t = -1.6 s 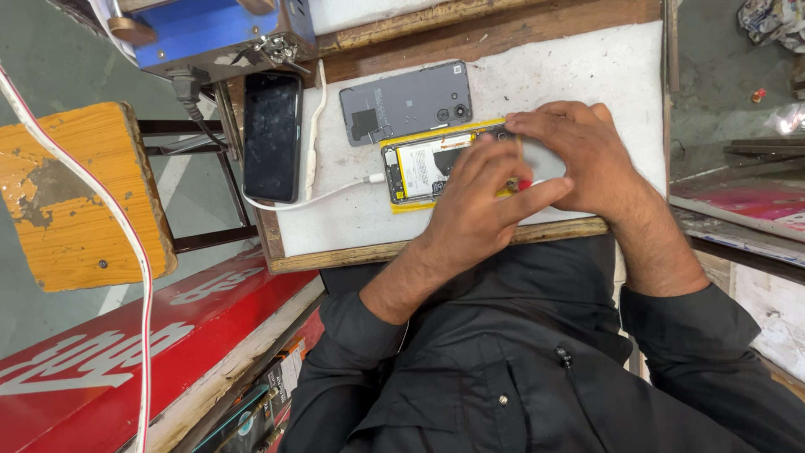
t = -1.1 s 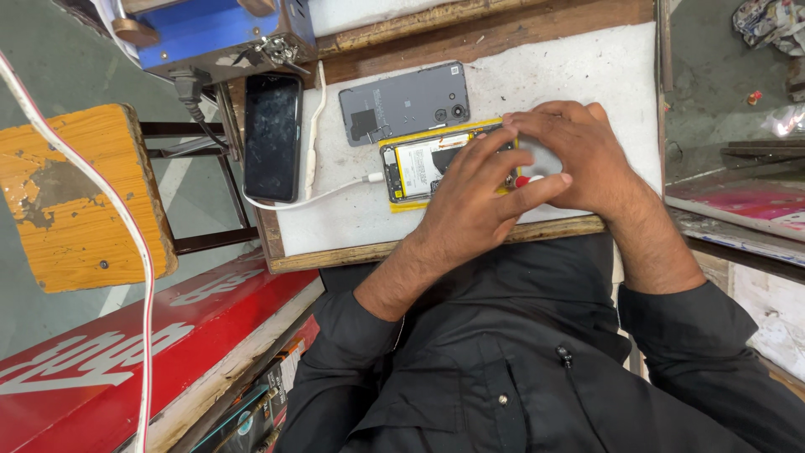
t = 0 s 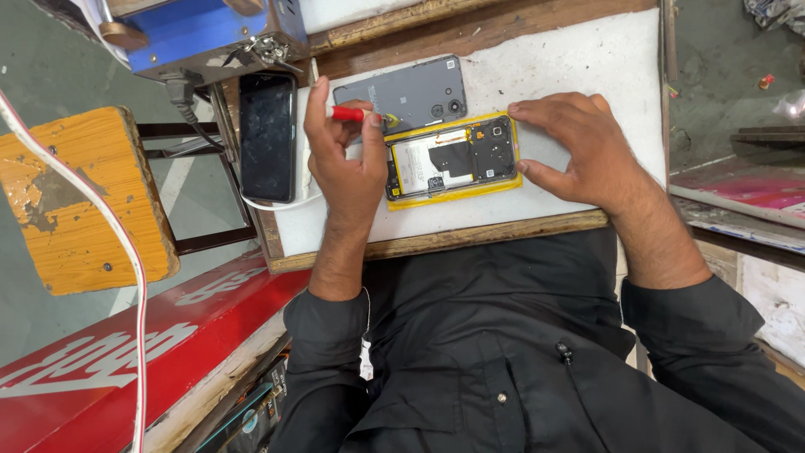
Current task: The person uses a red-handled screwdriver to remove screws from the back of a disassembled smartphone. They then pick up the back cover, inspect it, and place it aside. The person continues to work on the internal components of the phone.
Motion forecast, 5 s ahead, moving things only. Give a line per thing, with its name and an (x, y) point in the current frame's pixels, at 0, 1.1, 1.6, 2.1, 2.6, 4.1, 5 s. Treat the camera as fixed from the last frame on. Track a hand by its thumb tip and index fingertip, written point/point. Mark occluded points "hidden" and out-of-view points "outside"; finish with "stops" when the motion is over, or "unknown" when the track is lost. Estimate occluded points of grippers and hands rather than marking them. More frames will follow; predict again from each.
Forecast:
red-handled screwdriver: (365, 117) (383, 100) (371, 109) (447, 103) (449, 103) (449, 105) hidden
left hand: (372, 117)/(323, 81) (388, 103)/(345, 62) (378, 111)/(331, 71) (454, 107)/(416, 58) (454, 105)/(418, 58) (452, 110)/(418, 65) (496, 123)/(543, 90)
right hand: (520, 169)/(515, 114) (535, 126)/(537, 120) (543, 123)/(544, 118) (538, 130)/(557, 131) (535, 132)/(547, 118) (568, 112)/(552, 105) (597, 104)/(573, 97)

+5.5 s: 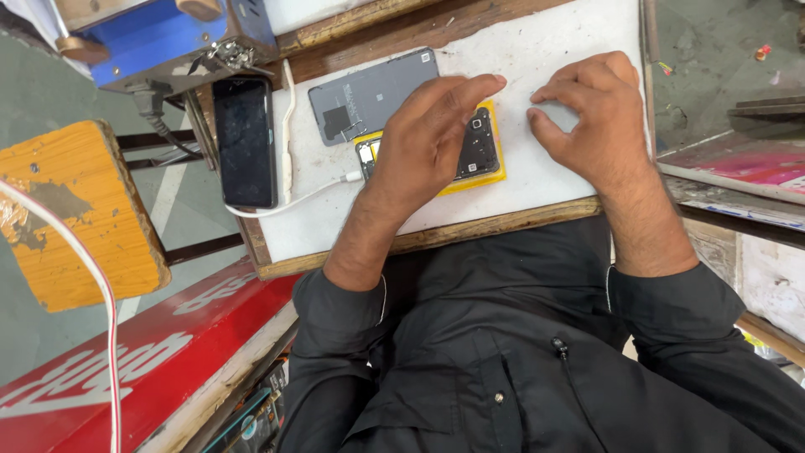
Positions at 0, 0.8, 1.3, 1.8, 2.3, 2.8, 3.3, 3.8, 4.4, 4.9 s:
red-handled screwdriver: hidden hidden hidden hidden hidden (462, 110) (491, 136) (495, 137) (453, 136) (448, 131)
left hand: (473, 115)/(502, 70) (481, 115)/(491, 70) (483, 120)/(486, 78) (486, 120)/(489, 77) (484, 122)/(484, 79) (479, 112)/(465, 70) (508, 139)/(485, 102) (521, 143)/(493, 110) (479, 139)/(450, 107) (465, 131)/(422, 88)
right hand: (542, 113)/(542, 103) (536, 111)/(542, 104) (525, 112)/(552, 107) (516, 120)/(536, 108) (504, 150)/(526, 133) (502, 155)/(522, 138) (504, 150)/(521, 134) (506, 148)/(518, 128) (674, 64)/(629, 79) (671, 64)/(628, 78)

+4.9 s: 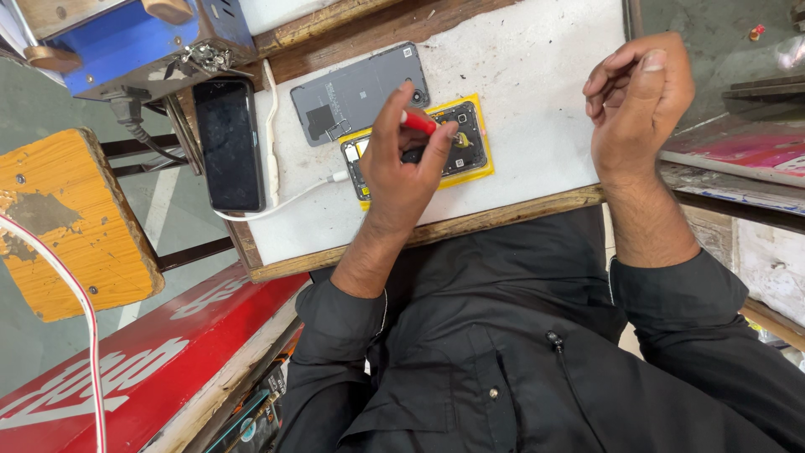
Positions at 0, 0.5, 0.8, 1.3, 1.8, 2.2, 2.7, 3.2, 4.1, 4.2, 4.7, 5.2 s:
red-handled screwdriver: (434, 130) (428, 119) (443, 131) hidden hidden hidden hidden hidden hidden hidden (405, 135) (461, 146)
left hand: (451, 129)/(406, 87) (446, 118)/(401, 77) (462, 130)/(428, 92) (479, 153)/(494, 125) (480, 141)/(497, 112) (471, 149)/(483, 116) (479, 153)/(486, 111) (486, 162)/(499, 128) (487, 148)/(518, 125) (487, 148)/(513, 123) (417, 138)/(375, 103) (476, 151)/(440, 107)
right hand: (658, 55)/(615, 70) (654, 54)/(612, 72) (652, 54)/(611, 71) (540, 95)/(539, 84) (523, 93)/(527, 90) (561, 84)/(558, 84) (516, 99)/(528, 93) (517, 103)/(539, 103) (515, 128)/(521, 122) (510, 133)/(523, 123) (511, 125)/(522, 125) (492, 156)/(510, 143)

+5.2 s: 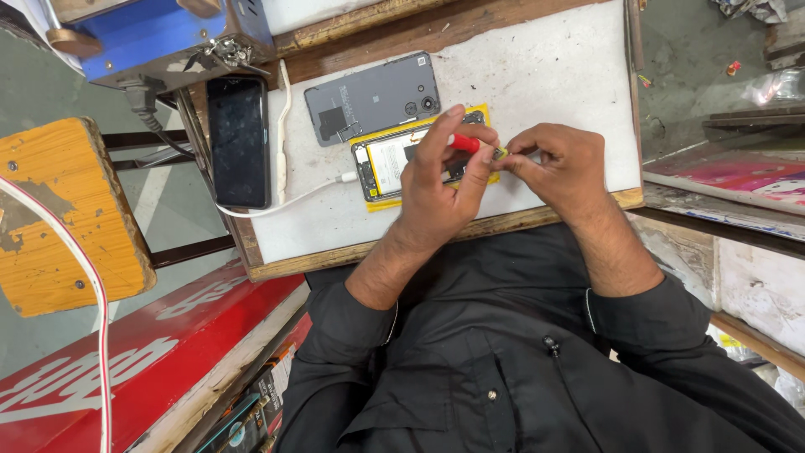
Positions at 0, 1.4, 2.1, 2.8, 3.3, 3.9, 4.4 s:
red-handled screwdriver: (475, 147) (458, 154) (472, 164) hidden hidden hidden hidden
left hand: (488, 153)/(459, 108) (477, 150)/(443, 127) (497, 171)/(473, 137) (508, 175)/(530, 147) (505, 166)/(517, 128) (519, 178)/(558, 160) (515, 178)/(557, 160)
right hand: (497, 162)/(515, 150) (550, 114)/(538, 111) (577, 111)/(557, 124) (542, 123)/(528, 123) (526, 133)/(519, 130) (501, 153)/(501, 144) (503, 156)/(509, 154)

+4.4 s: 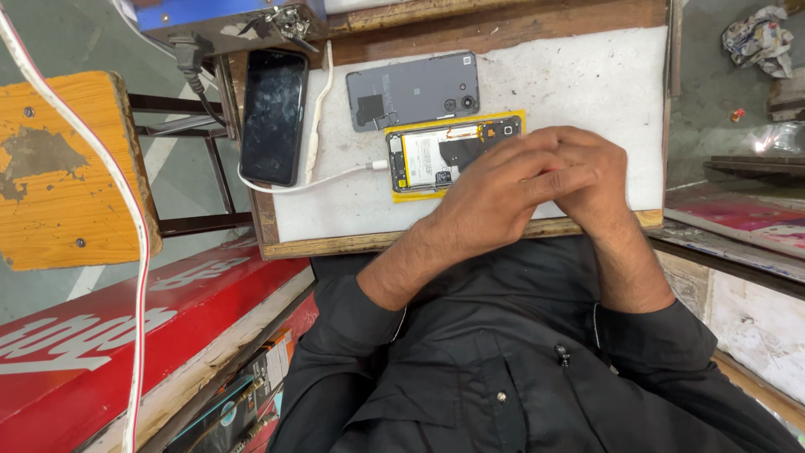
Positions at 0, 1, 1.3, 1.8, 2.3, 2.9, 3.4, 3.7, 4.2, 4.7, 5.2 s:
red-handled screwdriver: hidden (536, 158) (561, 112) (560, 75) (559, 83) (538, 97) stops
gray phone back cover: (413, 91) (413, 91) (413, 91) (400, 80) (406, 102) (417, 103) (383, 250) (385, 261) (407, 249) (446, 150) (505, 128)
left hand: (546, 182)/(597, 168) (542, 172)/(537, 138) (480, 129)/(465, 76) (380, 128)/(367, 52) (365, 118)/(362, 92) (389, 154)/(405, 152) (273, 191)/(302, 201) (288, 139)/(264, 114) (374, 181)/(345, 138) (520, 334)/(530, 247) (430, 216)/(429, 223)
right hand: (530, 162)/(537, 161) (555, 163)/(548, 148) (576, 132)/(579, 122) (584, 104)/(600, 76) (574, 90)/(572, 75) (450, 109)/(452, 131) (384, 250)/(384, 249) (384, 276)/(385, 265) (397, 258)/(368, 242) (450, 132)/(402, 120) (527, 112)/(459, 108)

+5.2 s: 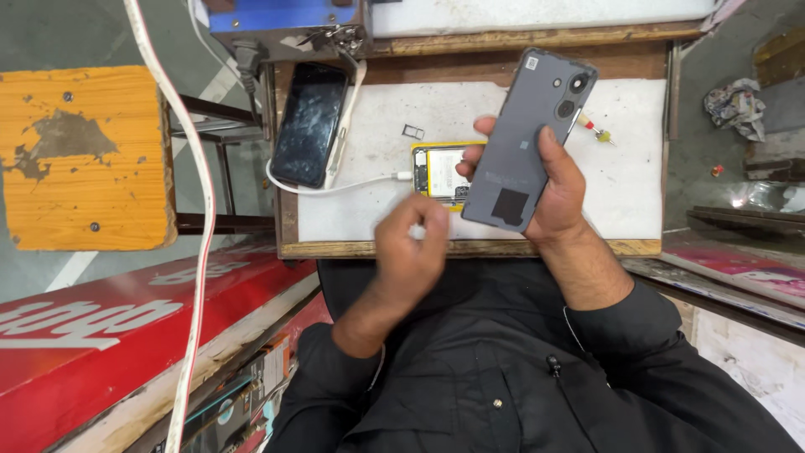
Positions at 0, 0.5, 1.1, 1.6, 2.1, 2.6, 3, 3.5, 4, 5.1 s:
gray phone back cover: (530, 141) (529, 166) (521, 168) (512, 175) (472, 211) (479, 207) (467, 216) (357, 166) (496, 191) (476, 210)
left hand: (454, 217)/(451, 223) (438, 202)/(437, 198) (459, 224)/(451, 218) (410, 214)/(409, 209) (435, 193)/(428, 192) (436, 196)/(433, 190) (417, 162)/(424, 173) (326, 146)/(328, 133) (462, 193)/(465, 175) (452, 193)/(449, 183)
right hand: (553, 127)/(488, 121) (534, 167)/(478, 152) (533, 164)/(474, 158) (525, 171)/(476, 165) (480, 205)/(447, 199) (486, 202)/(455, 196) (477, 211)/(443, 201) (463, 243)/(450, 244) (500, 185)/(475, 163) (483, 211)/(464, 191)

